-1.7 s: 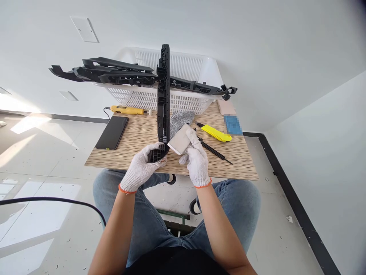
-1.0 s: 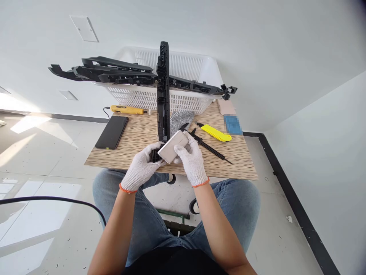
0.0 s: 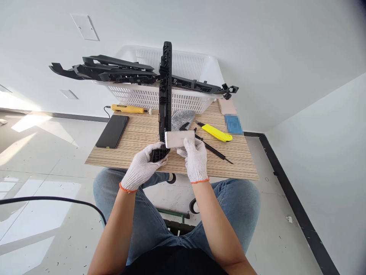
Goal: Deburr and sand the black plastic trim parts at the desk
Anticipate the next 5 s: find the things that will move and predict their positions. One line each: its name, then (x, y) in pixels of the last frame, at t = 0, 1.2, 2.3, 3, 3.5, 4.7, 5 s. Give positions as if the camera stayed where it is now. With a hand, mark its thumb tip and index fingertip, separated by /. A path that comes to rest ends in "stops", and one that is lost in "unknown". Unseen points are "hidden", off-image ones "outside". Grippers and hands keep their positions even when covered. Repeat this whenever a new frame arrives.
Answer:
white and gray sanding block: (180, 139) (163, 156) (167, 157) (179, 144) (173, 148) (175, 144) (175, 144)
right hand: (181, 137)/(185, 140) (173, 146)/(173, 138) (171, 152)/(175, 140) (185, 141)/(187, 136) (178, 147)/(181, 145) (177, 147)/(180, 145) (178, 144)/(180, 145)

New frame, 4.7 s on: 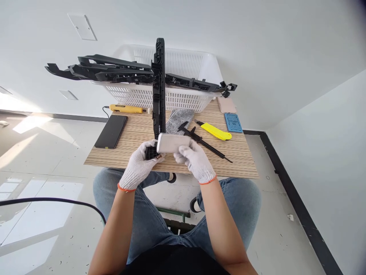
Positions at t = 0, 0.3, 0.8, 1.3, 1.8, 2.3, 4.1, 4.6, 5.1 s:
long black plastic trim part: (159, 98) (160, 98) (162, 98) (159, 98) (161, 99) (160, 100) (177, 113) (175, 115) (185, 111)
white and gray sanding block: (174, 144) (174, 143) (168, 146) (174, 134) (156, 151) (164, 148) (206, 118) stops
yellow corded rotary tool: (128, 109) (128, 109) (128, 109) (128, 109) (128, 109) (128, 109) (128, 109) (114, 106) (121, 119)
left hand: (164, 156)/(158, 147) (164, 156)/(159, 147) (164, 157)/(160, 145) (165, 157)/(159, 146) (163, 156)/(159, 149) (163, 157)/(160, 148) (112, 103)/(110, 101) (98, 107)/(96, 105) (99, 123)/(85, 133)
right hand: (175, 146)/(179, 144) (176, 143)/(178, 144) (174, 143)/(175, 136) (173, 145)/(178, 135) (164, 151)/(170, 158) (168, 152)/(176, 158) (197, 144)/(191, 141) (197, 144)/(192, 142) (215, 134)/(208, 138)

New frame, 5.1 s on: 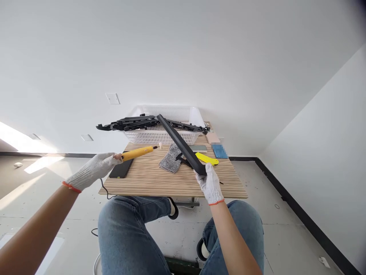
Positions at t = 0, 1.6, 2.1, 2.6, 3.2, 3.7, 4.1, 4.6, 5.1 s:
long black plastic trim part: (182, 145) (120, 155) (118, 155) (119, 154) (124, 155) (123, 156) (118, 157) (119, 156) (122, 156)
yellow corded rotary tool: (136, 154) (72, 163) (84, 164) (94, 165) (95, 172) (100, 176) (105, 176) (104, 175) (98, 169)
left hand: (124, 157)/(114, 164) (71, 172)/(72, 180) unknown
right hand: (205, 160)/(202, 164) (133, 147)/(133, 154) stops

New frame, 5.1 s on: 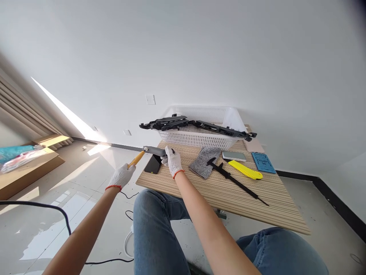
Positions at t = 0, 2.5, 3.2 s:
long black plastic trim part: (156, 151) (274, 228) (269, 210)
yellow corded rotary tool: (136, 160) (174, 143) (179, 144)
gray cloth: (204, 162) (204, 162) (192, 157)
black caliper: (234, 180) (234, 180) (214, 167)
left hand: (134, 164)/(133, 171) (165, 141)/(165, 139) (181, 153)/(180, 156)
right hand: (164, 145)/(164, 152) outside/(344, 269) (358, 251)/(333, 261)

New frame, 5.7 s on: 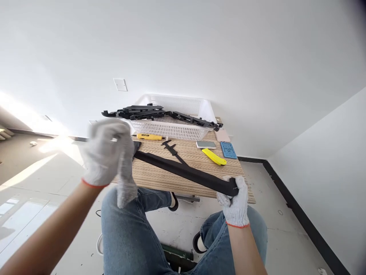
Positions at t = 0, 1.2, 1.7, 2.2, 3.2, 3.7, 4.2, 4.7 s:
long black plastic trim part: (186, 171) (202, 186) (168, 174) (205, 196) (175, 172) (206, 189) (178, 170) (204, 186)
gray cloth: (121, 164) (149, 185) (182, 189) (183, 185) (201, 202) (171, 182) (200, 193) (169, 181)
left hand: (132, 138)/(137, 136) (158, 170)/(156, 170) (210, 195)/(211, 176) (192, 172)/(194, 163) (217, 183)/(215, 173) (187, 163)/(186, 152) (225, 192)/(223, 176) (185, 161)/(184, 152)
right hand: (239, 176)/(224, 182) (261, 186)/(247, 198) (230, 192)/(214, 198) (250, 202)/(233, 208) (250, 209)/(233, 218) (250, 198)/(242, 218) (246, 205)/(241, 228) (257, 198)/(257, 227)

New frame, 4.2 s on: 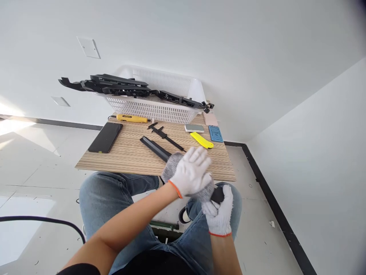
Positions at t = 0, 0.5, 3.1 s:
long black plastic trim part: (165, 155) (191, 170) (173, 164)
gray cloth: (186, 176) (156, 166) hidden
left hand: (211, 174)/(210, 160) (173, 146)/(172, 137) (171, 153)/(166, 158)
right hand: (229, 184)/(222, 204) (239, 178)/(236, 202) unknown

